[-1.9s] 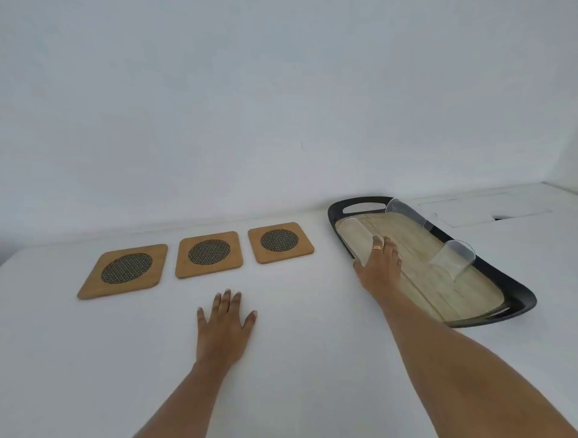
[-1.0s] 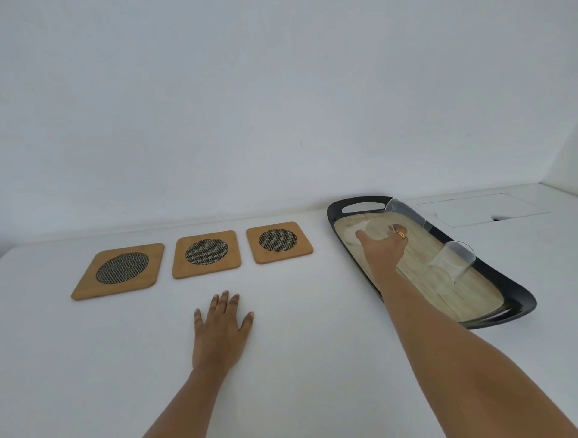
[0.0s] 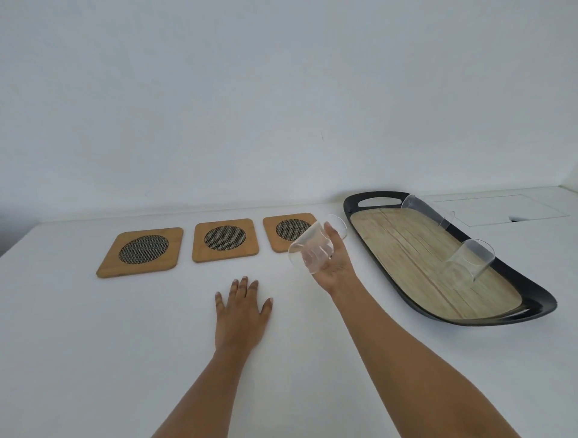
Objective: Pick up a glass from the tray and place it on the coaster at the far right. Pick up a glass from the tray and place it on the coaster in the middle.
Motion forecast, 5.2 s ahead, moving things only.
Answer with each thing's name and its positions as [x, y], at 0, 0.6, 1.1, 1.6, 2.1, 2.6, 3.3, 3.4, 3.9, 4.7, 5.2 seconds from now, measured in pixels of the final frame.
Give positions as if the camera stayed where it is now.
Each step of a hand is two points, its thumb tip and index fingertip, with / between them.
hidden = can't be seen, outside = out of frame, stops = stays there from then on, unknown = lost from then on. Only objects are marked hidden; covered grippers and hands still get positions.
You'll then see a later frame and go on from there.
clear drinking glass: [317, 244] [295, 219] [302, 212] [294, 211] stops
clear drinking glass: [467, 263] [467, 263] [467, 263] [467, 263] [467, 263] [467, 263] [467, 263] [467, 263] [467, 263] [466, 275] [456, 282]
left hand: [268, 296]/[253, 276] [268, 295]/[253, 276] [268, 295]/[253, 275] [269, 295]/[253, 275] [268, 295]/[252, 275] [269, 295]/[253, 276] [297, 308]/[282, 284] stops
right hand: [323, 222]/[310, 230] [287, 219]/[318, 214] [294, 211]/[311, 186] [290, 209]/[297, 186] [292, 208]/[297, 184] [292, 236]/[307, 211] [378, 258]/[380, 259] [400, 256]/[407, 249] [449, 260]/[462, 256] [440, 272]/[475, 257] [427, 290]/[463, 250]

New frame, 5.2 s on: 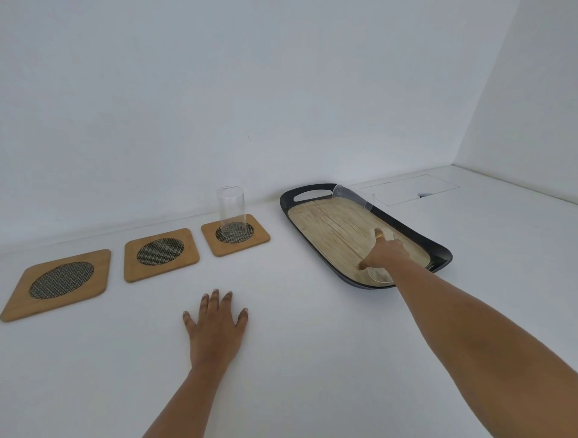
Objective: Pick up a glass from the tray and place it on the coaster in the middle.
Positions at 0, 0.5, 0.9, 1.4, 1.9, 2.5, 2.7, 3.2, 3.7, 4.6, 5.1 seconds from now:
clear drinking glass: [381, 256] [366, 228] [296, 228] [230, 240] [237, 230] [218, 237] [214, 236] [184, 230] [161, 223] [157, 230] [155, 230]
left hand: [243, 306]/[227, 286] [244, 307]/[228, 290] [207, 312]/[193, 299] [128, 328]/[113, 315] stops
right hand: [358, 266]/[381, 228] [348, 234]/[367, 228] [281, 233]/[290, 227] [232, 238]/[251, 229] [241, 215]/[246, 219] [208, 223]/[207, 226] [206, 216]/[196, 229] [163, 234]/[193, 222] [145, 239]/[173, 210] [151, 258]/[174, 229] [153, 259]/[177, 230]

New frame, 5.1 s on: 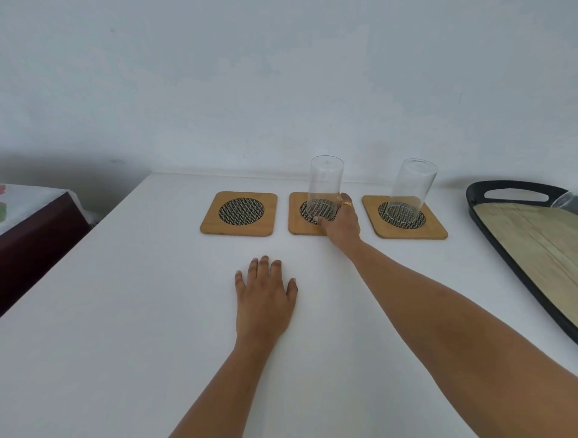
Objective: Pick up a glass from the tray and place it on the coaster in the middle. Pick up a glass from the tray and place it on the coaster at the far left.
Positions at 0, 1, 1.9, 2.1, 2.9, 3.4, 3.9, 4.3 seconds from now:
clear drinking glass: [567, 202] [567, 202] [567, 202] [567, 202] [560, 222] [525, 230] [533, 242] [559, 246]
left hand: [290, 277]/[275, 258] [378, 294]/[367, 269] [449, 274]/[429, 248] [450, 275]/[430, 247] [451, 275]/[430, 248] [450, 275]/[431, 249] [448, 283]/[431, 257] [444, 293]/[429, 265]
right hand: [315, 216]/[342, 194] [442, 279]/[448, 265] outside outside [560, 233]/outside [541, 244]/outside [555, 268]/outside outside

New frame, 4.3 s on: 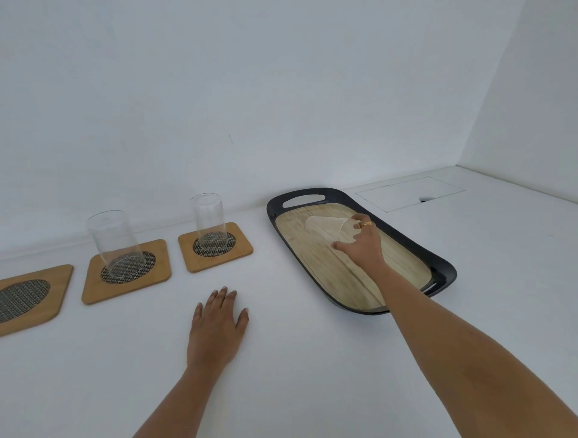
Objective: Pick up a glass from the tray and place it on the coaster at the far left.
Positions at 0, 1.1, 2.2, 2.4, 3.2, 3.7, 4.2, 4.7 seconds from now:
clear drinking glass: [333, 230] [334, 236] [159, 289] [122, 298] [24, 286] outside [1, 275] [1, 275]
left hand: [243, 305]/[232, 284] [222, 332]/[212, 306] [95, 373]/[73, 353] [47, 382]/[19, 366] outside stops
right hand: [331, 244]/[350, 219] [372, 228]/[335, 234] [127, 303]/[137, 300] [95, 318]/[132, 296] outside outside outside outside

